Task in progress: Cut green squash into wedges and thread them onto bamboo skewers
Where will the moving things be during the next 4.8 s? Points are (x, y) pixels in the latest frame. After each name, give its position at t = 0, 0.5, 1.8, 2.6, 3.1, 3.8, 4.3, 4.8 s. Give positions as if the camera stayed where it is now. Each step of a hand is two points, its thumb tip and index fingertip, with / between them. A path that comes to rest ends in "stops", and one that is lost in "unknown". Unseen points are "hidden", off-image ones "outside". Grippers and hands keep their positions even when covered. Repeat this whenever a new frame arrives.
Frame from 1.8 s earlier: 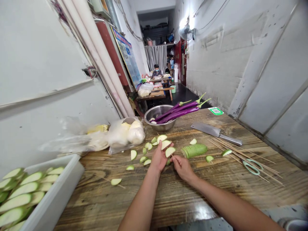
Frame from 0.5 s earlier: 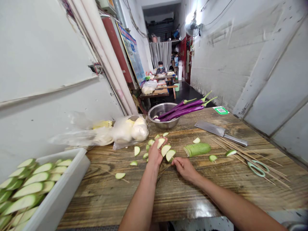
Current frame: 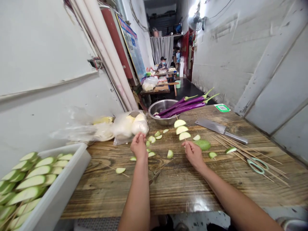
bamboo skewer with squash wedges: (183, 132) (201, 123) (191, 129) (164, 151) stops
green squash wedge: (170, 154) (171, 156) (175, 142) (150, 137) stops
left hand: (142, 134)/(141, 132) (180, 145)/(178, 137) (178, 146)/(176, 139) (145, 136)/(151, 132) stops
right hand: (186, 143)/(183, 146) (201, 137)/(195, 137) (193, 138)/(189, 141) (173, 161)/(172, 167) stops

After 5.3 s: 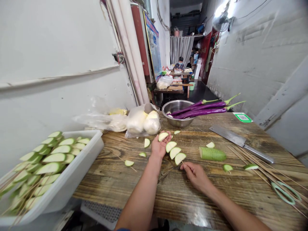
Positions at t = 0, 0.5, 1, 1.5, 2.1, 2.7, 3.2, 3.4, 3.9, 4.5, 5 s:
bamboo skewer with squash wedges: (176, 153) (174, 154) (175, 154) (175, 153) (176, 153) (176, 153) (176, 152) (175, 152) (176, 153) (183, 144) (181, 144)
green squash wedge: (163, 137) (163, 137) (165, 137) (167, 138) (168, 139) (169, 139) (170, 139) (170, 140) (170, 140) (178, 132) (174, 132)
left hand: (159, 135)/(163, 131) (161, 134)/(164, 133) (163, 135)/(164, 134) (165, 135)/(167, 135) (167, 135)/(170, 136) (167, 136)/(170, 136) (168, 136)/(170, 136) (169, 136)/(171, 136) (170, 137)/(172, 137) (172, 136)/(175, 135) (177, 139)/(178, 137)
right hand: (184, 165)/(181, 172) (183, 167)/(180, 173) (184, 167)/(180, 173) (184, 167)/(180, 173) (183, 167)/(180, 173) (183, 167)/(180, 172) (183, 167)/(180, 172) (183, 167)/(180, 172) (183, 167)/(179, 172) (190, 160)/(185, 164) (188, 159)/(183, 163)

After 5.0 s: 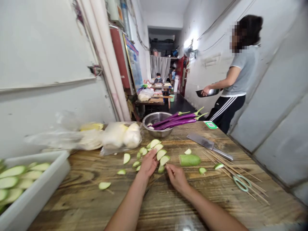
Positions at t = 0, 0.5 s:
bamboo skewer with squash wedges: (161, 154) (151, 152)
green squash wedge: (154, 143) (142, 142)
left hand: (157, 150)/(158, 148) (146, 146)/(147, 145)
right hand: (168, 168)/(164, 173) (172, 160)/(169, 163)

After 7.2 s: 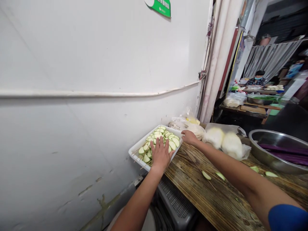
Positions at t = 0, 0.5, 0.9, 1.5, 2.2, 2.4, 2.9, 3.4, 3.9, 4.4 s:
white plastic tray of squash skewers: (156, 148) (158, 148) (158, 149) (158, 147) (160, 147) (161, 146) (164, 147) (167, 148) (165, 138) (175, 127)
left hand: (174, 150)/(168, 139) (136, 147)/(132, 146) (140, 154)/(138, 160) unknown
right hand: (182, 137)/(181, 134) (182, 133)/(183, 134) (181, 135)/(183, 135) (180, 136)/(182, 135) (183, 139)/(183, 135) (181, 139)/(183, 134) (186, 139)/(186, 136) (188, 139)/(189, 138) (186, 131)/(186, 131) (200, 125)/(201, 122)

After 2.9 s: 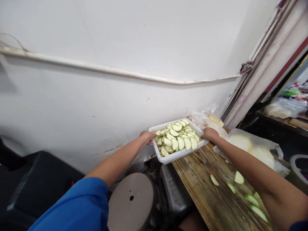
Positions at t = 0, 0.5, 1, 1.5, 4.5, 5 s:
white plastic tray of squash skewers: (177, 139) (179, 140) (180, 130) (191, 122) outside outside
left hand: (157, 136)/(153, 137) (160, 135)/(156, 136) (157, 122)/(155, 124) (164, 112)/(161, 114) unknown
right hand: (201, 139)/(203, 135) (204, 139)/(206, 138) (204, 131)/(205, 130) (224, 128)/(227, 126) unknown

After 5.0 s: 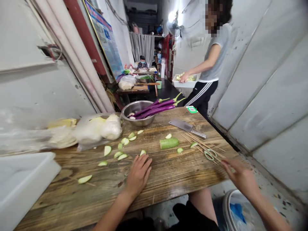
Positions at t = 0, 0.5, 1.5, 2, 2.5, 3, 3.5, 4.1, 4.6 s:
bare bamboo skewer: hidden hidden hidden (193, 140) (177, 144) (157, 150) (148, 134) (151, 133) (152, 136)
green squash wedge: hidden hidden hidden (158, 143) (145, 149) (148, 150) (150, 152) (150, 149) (144, 143)
green squash wedge: hidden hidden hidden (160, 142) (145, 147) (148, 148) (153, 149) (154, 147) (160, 146)
left hand: (149, 168)/(153, 160) (139, 148)/(144, 142) (164, 151)/(166, 139) (160, 146)/(160, 137) (139, 145)/(146, 144) (143, 145)/(149, 144) (149, 149)/(155, 147) (150, 148)/(153, 145) (140, 142)/(143, 140)
right hand: (224, 164)/(221, 160) (203, 153)/(204, 155) (200, 150)/(199, 151) (201, 149)/(201, 149) unknown

